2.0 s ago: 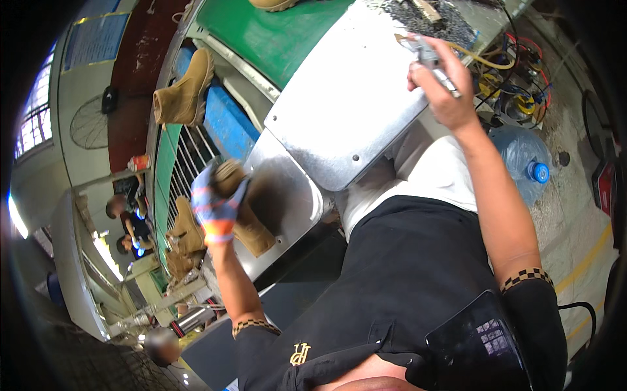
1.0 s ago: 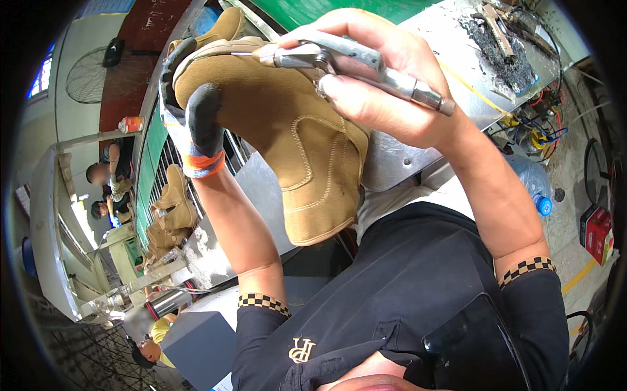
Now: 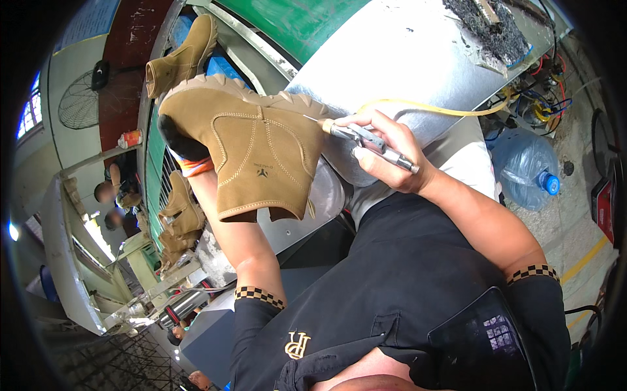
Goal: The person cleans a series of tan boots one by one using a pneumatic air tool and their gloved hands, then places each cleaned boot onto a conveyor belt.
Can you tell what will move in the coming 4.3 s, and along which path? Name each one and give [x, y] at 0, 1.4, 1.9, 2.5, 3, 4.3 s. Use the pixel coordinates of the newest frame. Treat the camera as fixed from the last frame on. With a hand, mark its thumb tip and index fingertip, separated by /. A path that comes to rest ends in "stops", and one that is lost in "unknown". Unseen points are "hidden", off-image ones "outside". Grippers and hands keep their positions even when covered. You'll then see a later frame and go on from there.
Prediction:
metal pneumatic air tool with yellow hose: [368, 143] [346, 157] [371, 155] [426, 181] [450, 141] [448, 34]
tan boot: [253, 142] [275, 159] [288, 144] [297, 144] [302, 147] [307, 172]
left hand: [157, 119]/[195, 81] [288, 226]/[313, 212] [308, 201]/[340, 185] [324, 184]/[381, 180] [351, 156]/[419, 162] [246, 204]/[237, 184]
right hand: [364, 157]/[341, 126] [340, 168]/[330, 135] [362, 167]/[350, 144] [416, 197]/[402, 173] [439, 164]/[420, 141] [439, 36]/[433, 14]

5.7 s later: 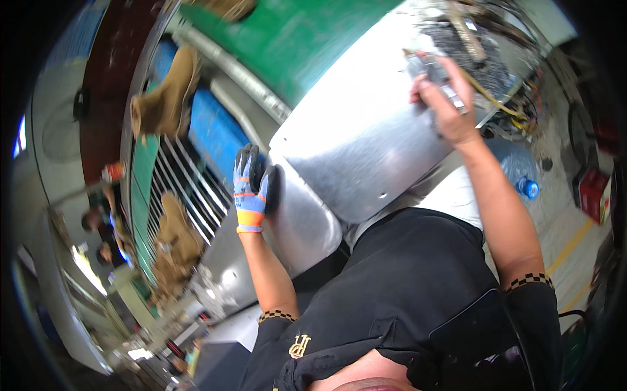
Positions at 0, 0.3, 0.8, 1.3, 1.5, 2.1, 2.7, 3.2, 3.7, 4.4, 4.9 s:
metal pneumatic air tool with yellow hose: [432, 76] [341, 103] [327, 109] [318, 105] [316, 110] [438, 107] [391, 190] [306, 172] [354, 180] [378, 180] [345, 184]
tan boot: [176, 227] [176, 227] [183, 225] [190, 226] [245, 239] [253, 262] [278, 229] [269, 206] [264, 194] [263, 196] [243, 201]
left hand: [265, 168]/[253, 149] [163, 237]/[147, 246] [165, 221]/[155, 234] [204, 257]/[198, 260] [284, 279]/[269, 265] [255, 240]/[214, 218] [185, 241]/[142, 175] [167, 197]/[148, 136] [152, 184]/[160, 138] [168, 207]/[194, 162] [215, 241]/[220, 224]
right hand: [426, 85]/[418, 62] [332, 114]/[325, 93] [317, 119]/[308, 96] [309, 116]/[299, 94] [307, 122]/[296, 100] [426, 113]/[424, 87] [381, 213]/[337, 166] [295, 189]/[250, 156] [349, 200]/[321, 166] [373, 195]/[358, 173] [337, 195]/[325, 169]

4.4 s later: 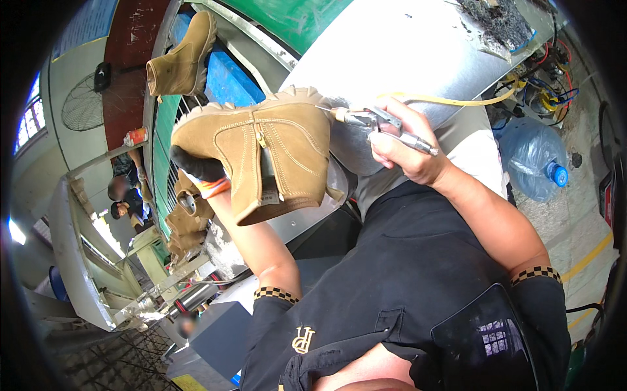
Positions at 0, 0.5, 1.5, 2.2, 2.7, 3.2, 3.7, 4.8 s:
metal pneumatic air tool with yellow hose: [382, 125] [346, 129] [369, 156] [428, 170] [456, 134] [445, 175] [487, 122] [442, 13]
tan boot: [265, 147] [252, 159] [281, 144] [294, 146] [318, 162] [324, 166] [333, 171] [333, 171]
left hand: [169, 157]/[197, 114] [222, 198]/[230, 182] [302, 211]/[344, 196] [327, 193]/[393, 186] [361, 152]/[436, 149] [358, 129]/[432, 140] [258, 258]/[257, 223] outside
right hand: [375, 140]/[361, 119] [337, 140]/[325, 113] [360, 167]/[347, 133] [420, 184]/[402, 156] [443, 148]/[422, 128] [442, 182]/[431, 144] [482, 132]/[466, 91] [433, 14]/outside

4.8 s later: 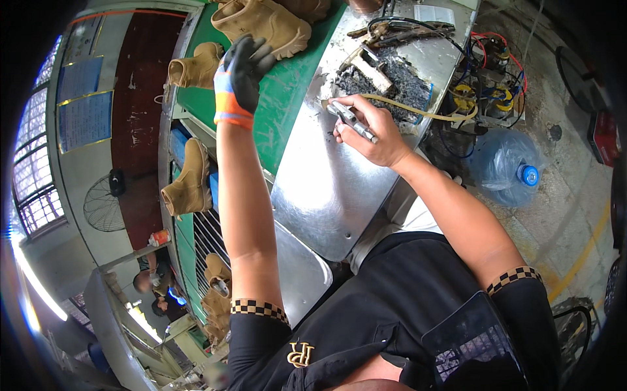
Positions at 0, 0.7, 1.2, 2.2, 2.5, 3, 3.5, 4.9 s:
metal pneumatic air tool with yellow hose: [351, 119] [355, 103] [365, 93] [356, 111] [371, 118] [316, 225] [230, 265] [322, 237]
tan boot: [218, 272] [218, 272] [217, 280] [261, 298] [270, 313] [248, 330] [233, 299] [259, 261]
left hand: [241, 52]/[246, 42] [202, 286]/[198, 293] [223, 272]/[214, 274] [300, 320]/[274, 302] [301, 277]/[278, 255] [206, 304]/[186, 274] [195, 270]/[173, 241] [218, 276]/[227, 250]
right hand: [343, 127]/[336, 105] [350, 111]/[343, 91] [358, 101]/[349, 83] [344, 115]/[334, 104] [367, 116]/[358, 95] [313, 236]/[288, 216] [231, 279]/[202, 265] [320, 248]/[306, 232]

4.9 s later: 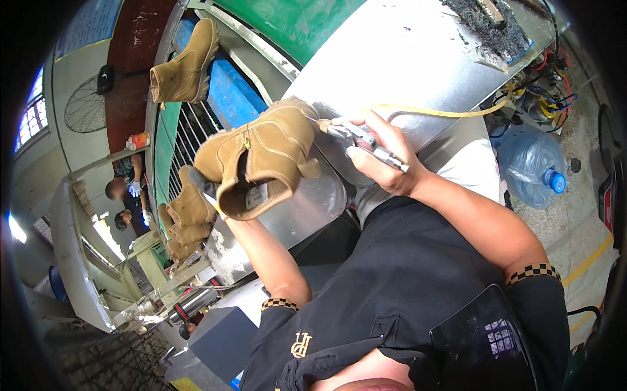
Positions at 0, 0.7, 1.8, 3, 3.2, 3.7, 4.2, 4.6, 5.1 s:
metal pneumatic air tool with yellow hose: [362, 142] [346, 164] [424, 175] [452, 156] [474, 77] [457, 48] [456, 49] [475, 39] [480, 35]
tan boot: [260, 156] [269, 174] [298, 159] [313, 179] [314, 175] [306, 139] outside outside hidden
tan boot: [190, 200] [190, 200] [190, 200] [190, 200] [190, 200] [190, 200] [190, 200] [190, 200] [202, 183]
left hand: [194, 173]/[214, 142] [270, 232]/[287, 218] [338, 197]/[394, 187] [339, 194]/[364, 147] [225, 233]/[198, 214] [215, 152]/[217, 130] outside [192, 115]/[182, 112] [185, 184]/[180, 192]
right hand: [356, 156]/[341, 131] [340, 177]/[331, 141] [414, 186]/[399, 162] [445, 171]/[429, 132] [464, 87]/[448, 54] [450, 51]/[442, 24] [451, 53]/[439, 25] [464, 43]/[453, 16] [468, 33]/[457, 8]

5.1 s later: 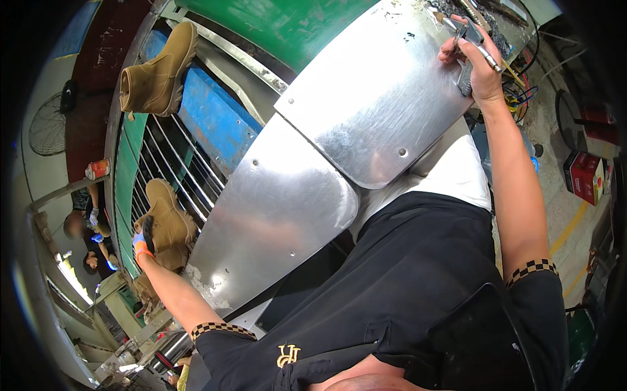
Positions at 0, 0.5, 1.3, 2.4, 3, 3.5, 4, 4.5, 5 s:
metal pneumatic air tool with yellow hose: [470, 41] [465, 39] [464, 44] [468, 97] [394, 110] [398, 135] [399, 142] [359, 146] [368, 159]
tan boot: [167, 217] [161, 233] [286, 228] [333, 164] [342, 114] [319, 124] [298, 150] [240, 184] [257, 190]
left hand: [147, 220]/[142, 230] [152, 240]/[150, 250] [297, 206]/[268, 164] [186, 116]/[142, 57] [128, 102]/[157, 60] [124, 124]/[171, 70] [151, 164]/[183, 107] [219, 246]/[227, 225] [285, 257]/[305, 237]
right hand: [462, 39]/[449, 19] [455, 39]/[443, 17] [458, 47]/[445, 21] [452, 135]/[375, 34] [387, 126]/[355, 89] [395, 151]/[362, 115] [393, 152]/[371, 128] [353, 154]/[333, 130] [361, 168]/[346, 140]

